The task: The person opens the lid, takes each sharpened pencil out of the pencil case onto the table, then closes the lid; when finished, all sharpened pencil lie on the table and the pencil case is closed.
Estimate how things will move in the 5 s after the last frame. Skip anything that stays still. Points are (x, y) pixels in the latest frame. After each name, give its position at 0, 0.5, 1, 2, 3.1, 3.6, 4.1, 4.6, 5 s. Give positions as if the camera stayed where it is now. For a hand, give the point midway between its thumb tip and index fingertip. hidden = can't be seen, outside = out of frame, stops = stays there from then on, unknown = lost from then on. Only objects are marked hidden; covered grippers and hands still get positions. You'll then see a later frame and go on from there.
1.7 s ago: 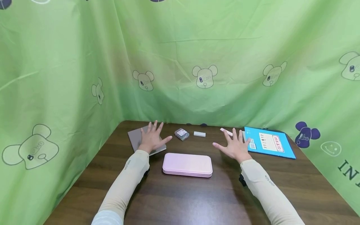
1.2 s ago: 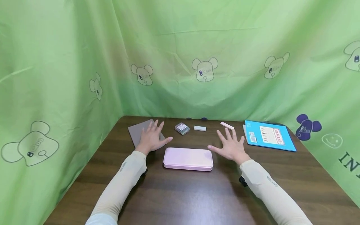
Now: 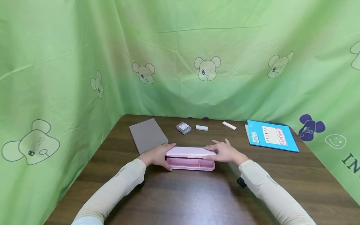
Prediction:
pink pencil case: (191, 158) (190, 156) (191, 152) stops
yellow pencil: hidden hidden hidden (189, 158) (191, 157) (191, 156) (192, 155) (201, 149) (217, 145)
right hand: (207, 155) (209, 144) (212, 133) (213, 155) (214, 160) (215, 159) (214, 157) (221, 152) (239, 149)

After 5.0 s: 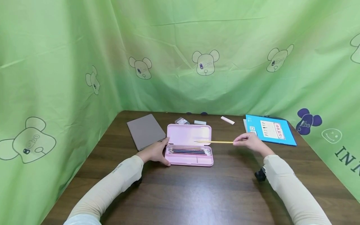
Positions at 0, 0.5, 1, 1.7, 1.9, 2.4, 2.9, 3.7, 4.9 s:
yellow pencil: (215, 142) (232, 144) (233, 148) (238, 149) stops
red pencil: hidden hidden hidden hidden hidden hidden (188, 150) (188, 150) (214, 145)
right hand: (237, 144) (254, 147) (252, 151) (245, 146) (239, 144) (224, 145) (211, 149) (209, 153) (232, 149)

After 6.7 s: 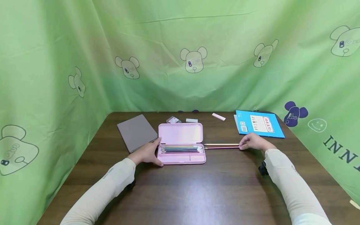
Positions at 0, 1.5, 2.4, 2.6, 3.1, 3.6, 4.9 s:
black pencil: hidden (181, 149) (181, 149) (181, 149) (181, 149) (181, 148) (196, 146)
right hand: (243, 149) (223, 143) (207, 146) (204, 147) (202, 151) (203, 151) (217, 148)

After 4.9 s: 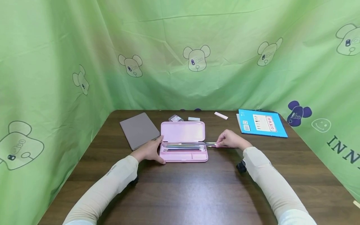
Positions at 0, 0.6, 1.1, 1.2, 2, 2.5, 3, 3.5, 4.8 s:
black pencil: (198, 144) (211, 147) (220, 148) (222, 148) (228, 152) (228, 152) (227, 152) stops
right hand: (220, 147) (233, 150) (242, 152) (244, 152) (252, 154) (251, 154) (248, 151) (240, 146) (210, 145)

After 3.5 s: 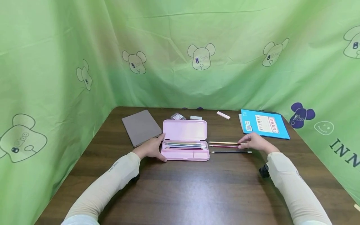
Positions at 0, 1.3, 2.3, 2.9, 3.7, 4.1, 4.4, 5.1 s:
teal pencil: (185, 144) (185, 144) (186, 144) (191, 142) (204, 141) (215, 141) (224, 142) (230, 148)
right hand: (242, 147) (212, 144) (207, 149) (210, 145) (224, 145) (235, 145) (245, 147) (252, 151)

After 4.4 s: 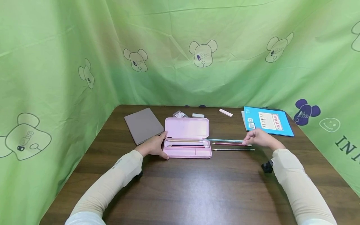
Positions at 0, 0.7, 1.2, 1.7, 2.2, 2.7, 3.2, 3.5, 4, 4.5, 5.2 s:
teal pencil: (225, 140) (232, 146) (230, 149) (225, 149) stops
right hand: (248, 145) (255, 149) (254, 149) (248, 145) (238, 144) (224, 144) (210, 145) (208, 148) (209, 147) stops

